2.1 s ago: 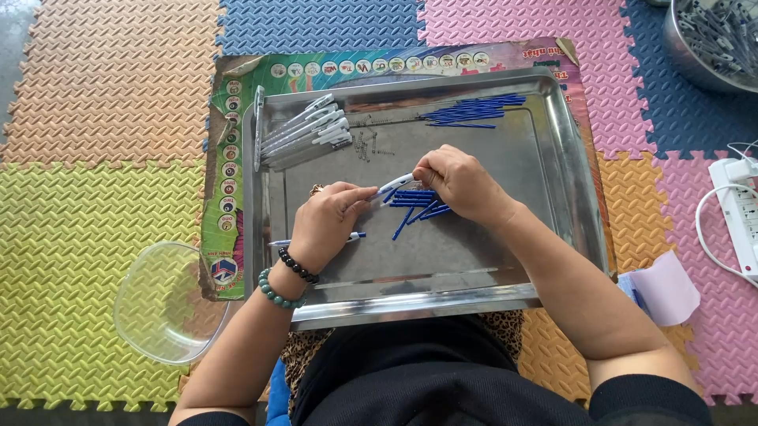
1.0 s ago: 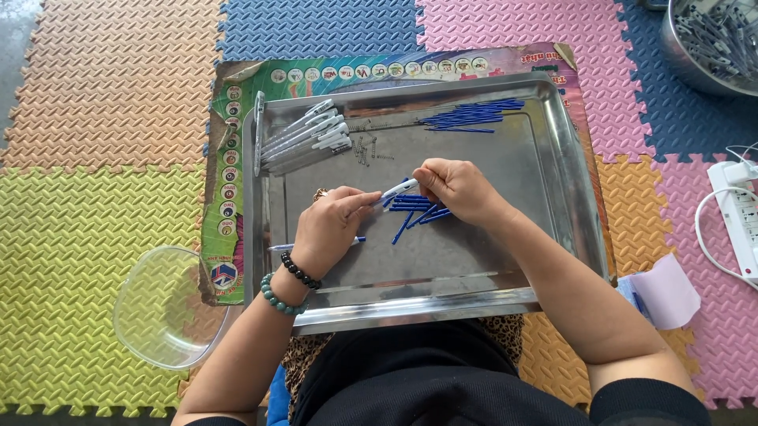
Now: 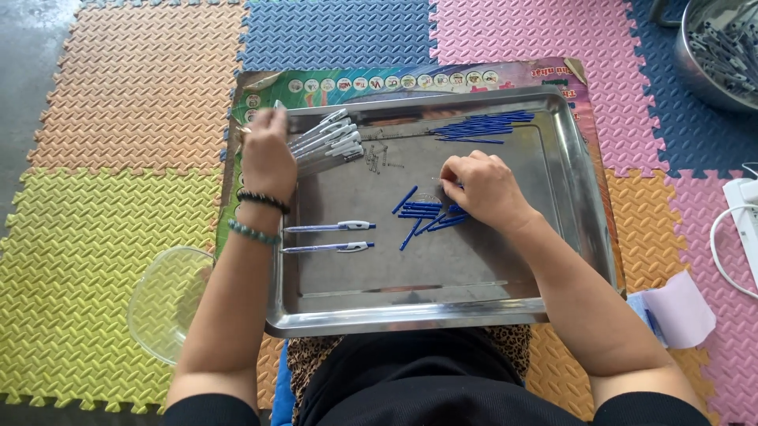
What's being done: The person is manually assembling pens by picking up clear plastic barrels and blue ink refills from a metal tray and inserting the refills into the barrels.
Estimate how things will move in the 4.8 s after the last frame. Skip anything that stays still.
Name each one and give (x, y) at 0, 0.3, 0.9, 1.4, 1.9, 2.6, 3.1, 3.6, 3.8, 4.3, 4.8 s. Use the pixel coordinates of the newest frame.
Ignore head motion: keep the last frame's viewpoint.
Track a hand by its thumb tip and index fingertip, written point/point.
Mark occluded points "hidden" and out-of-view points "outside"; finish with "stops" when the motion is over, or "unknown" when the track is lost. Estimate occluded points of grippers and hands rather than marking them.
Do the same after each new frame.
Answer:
clear pen barrel with white clip: (278, 118) (274, 122) (427, 200) (421, 202) (407, 208) (393, 200) (387, 203) stops
blue ink refill: hidden hidden hidden hidden hidden hidden (434, 144) (433, 159) (436, 160) (436, 166) hidden
left hand: (278, 132)/(285, 109) (276, 129)/(267, 121) (404, 198)/(413, 160) (399, 210)/(409, 174) (396, 210)/(403, 177) (386, 190)/(387, 164) (393, 197)/(394, 169) (394, 199)/(396, 172) (395, 203)/(400, 178) (395, 209)/(402, 184) (394, 198)/(400, 173)
right hand: (446, 184)/(447, 179) (449, 180)/(443, 175) (426, 176)/(421, 170) (423, 181)/(418, 173) (421, 184)/(410, 171) (477, 154)/(476, 149) (467, 137)/(460, 137) (463, 147)/(458, 142) (465, 145)/(460, 140) (465, 148)/(456, 142) (456, 178)/(458, 174)

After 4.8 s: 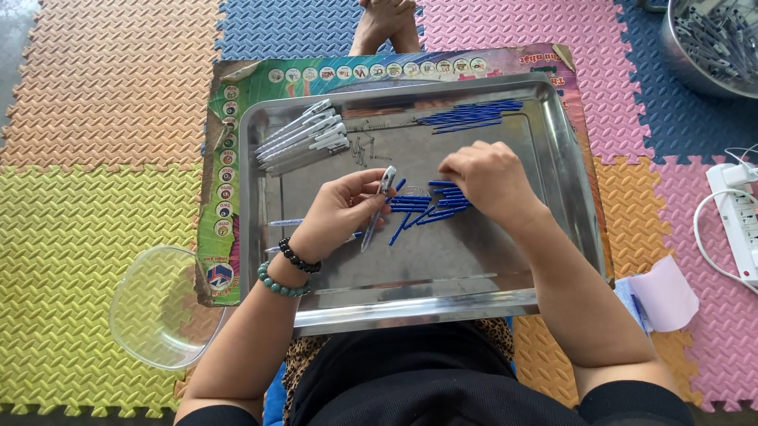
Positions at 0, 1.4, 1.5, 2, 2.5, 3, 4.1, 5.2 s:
clear pen barrel with white clip: (378, 208) (391, 205) (389, 201) (384, 196) (384, 192) (383, 192) (284, 216) (284, 216)
clear pen barrel with white clip: hidden hidden hidden hidden hidden hidden (314, 156) (378, 186)
short blue pen plunger: hidden (417, 186) (422, 177) (417, 185) (423, 178) hidden (358, 199) hidden
left hand: (382, 196)/(388, 170) (387, 215)/(400, 190) (388, 209)/(400, 186) (383, 200)/(395, 185) (373, 204)/(383, 192) (376, 203)/(381, 193) (306, 168)/(306, 158) (375, 191)/(380, 180)
right hand: (443, 174)/(446, 170) (418, 185)/(415, 179) (428, 178)/(422, 164) (424, 185)/(417, 179) (429, 179)/(422, 175) (423, 177)/(422, 183) (415, 156)/(414, 152) (419, 172)/(412, 165)

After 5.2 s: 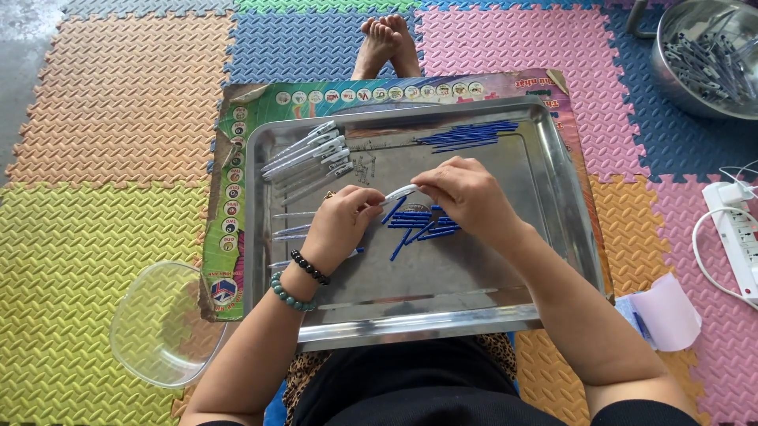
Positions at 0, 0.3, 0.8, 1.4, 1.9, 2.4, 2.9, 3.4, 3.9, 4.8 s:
clear pen barrel with white clip: (381, 201) (355, 173) (377, 190) (372, 193) (383, 197) (365, 188) (370, 190) (379, 195) (383, 198) (386, 201)
blue ink refill: hidden (448, 146) (427, 160) (427, 167) (423, 175) hidden hidden hidden hidden hidden
short blue pen plunger: (394, 209) (394, 209) (394, 209) (394, 209) (394, 209) (404, 182) (418, 172) (421, 182) (424, 186) hidden
left hand: (378, 206)/(383, 195) (357, 183)/(358, 169) (376, 198)/(378, 184) (371, 198)/(374, 185) (381, 206)/(385, 192) (366, 197)/(368, 183) (366, 197)/(373, 187) (374, 201)/(379, 193) (377, 203)/(383, 196) (378, 206)/(384, 202)
right hand: (421, 188)/(414, 180) (470, 148)/(464, 143) (443, 158)/(445, 156) (443, 166)/(442, 160) (421, 180)/(406, 163) (415, 182)/(414, 179) (433, 168)/(428, 166) (428, 175)/(426, 175) (424, 186)/(421, 181) (424, 180)/(432, 216)

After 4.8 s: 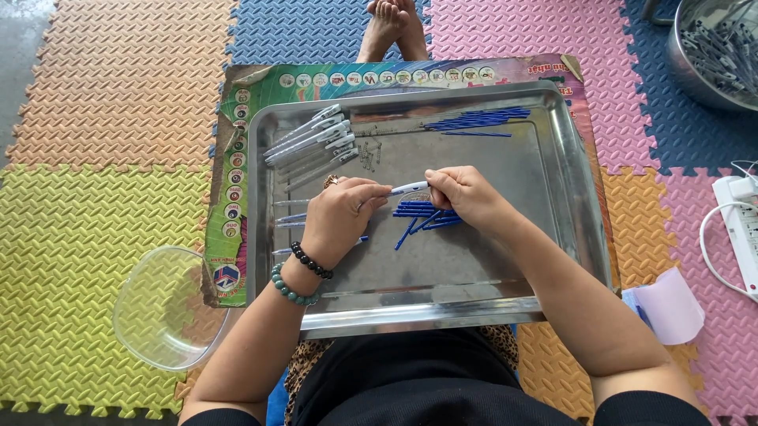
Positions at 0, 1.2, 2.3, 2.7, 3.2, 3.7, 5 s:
clear pen barrel with white clip: (392, 192) (365, 185) (372, 196) (323, 212) (350, 208) stops
clear pen barrel with white clip: (291, 202) (291, 202) (291, 202) (291, 202) (341, 197) (372, 186) (372, 179)
blue ink refill: (477, 134) (477, 134) (477, 134) (477, 134) (477, 134) (477, 134) (433, 147)
short blue pen plunger: hidden (406, 174) (377, 197) (368, 204) (371, 202) hidden hidden
left hand: (382, 197)/(388, 192) (355, 195)/(362, 187) (370, 203)/(379, 198) (322, 222)/(326, 212) (331, 202)/(338, 196) (366, 191)/(376, 176) (366, 184)/(375, 166)
right hand: (429, 171)/(437, 208) (419, 181)/(411, 166) (421, 186)/(417, 182) (441, 160)/(437, 152) (384, 163)/(386, 161) (411, 155)/(410, 144) (461, 143)/(459, 141)

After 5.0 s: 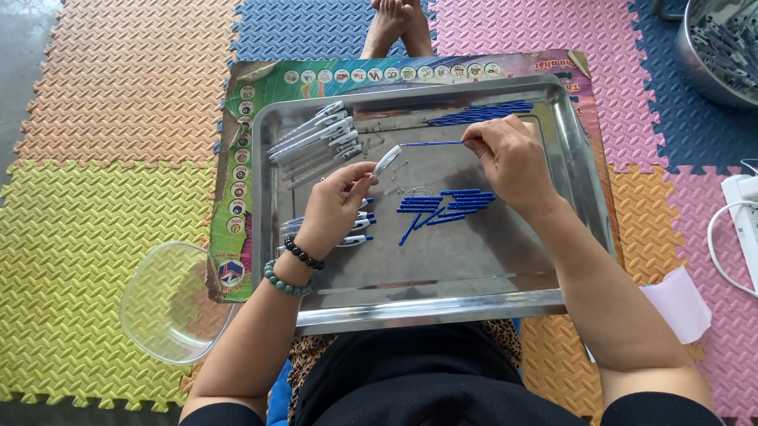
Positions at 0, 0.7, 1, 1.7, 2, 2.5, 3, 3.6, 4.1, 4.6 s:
clear pen barrel with white clip: (373, 175) (385, 188) (376, 174) (379, 183) (388, 190) stops
short blue pen plunger: (410, 230) (410, 230) (410, 230) (423, 162) (426, 174) (429, 180) (430, 181) (430, 182) (428, 174) hidden
left hand: (368, 181)/(376, 163) (376, 191)/(391, 177) (370, 181)/(382, 165) (372, 190)/(384, 173) (378, 193)/(392, 181) (380, 197)/(396, 185) stops
right hand: (463, 139)/(462, 137) (461, 139)/(449, 137) (421, 192)/(418, 186) (437, 167)/(432, 159) (436, 169)/(430, 162) (432, 177)/(430, 172) (435, 173)/(432, 175) (434, 178)/(434, 174) (435, 173)/(431, 163) (428, 180)/(427, 174)

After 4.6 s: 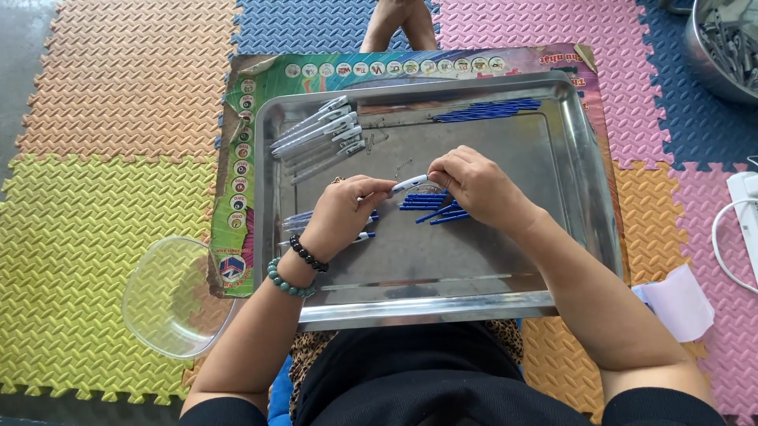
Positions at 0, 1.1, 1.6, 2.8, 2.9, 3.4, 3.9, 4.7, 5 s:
clear pen barrel with white clip: (393, 188) (397, 192) (394, 191) (367, 204) hidden hidden hidden hidden hidden
clear pen barrel with white clip: hidden hidden hidden (384, 172) (390, 173) (397, 180) (383, 176) (382, 172) (390, 189)
blue ink refill: hidden hidden hidden hidden hidden hidden (474, 125) (464, 144) (469, 166)
left hand: (384, 195)/(397, 185) (387, 199)/(401, 190) (380, 200)/(395, 188) (373, 184)/(381, 171) (379, 184)/(388, 171) (384, 191)/(394, 178) (371, 187)/(382, 172) (373, 182)/(382, 167) (377, 199)/(388, 184)
right hand: (431, 176)/(430, 170) (434, 164)/(440, 199) (430, 163)/(435, 195) (441, 149)/(439, 143) (439, 151)/(437, 146) (432, 164)/(429, 160) (494, 127)/(496, 122) (496, 135)/(504, 133) (507, 149)/(510, 149)

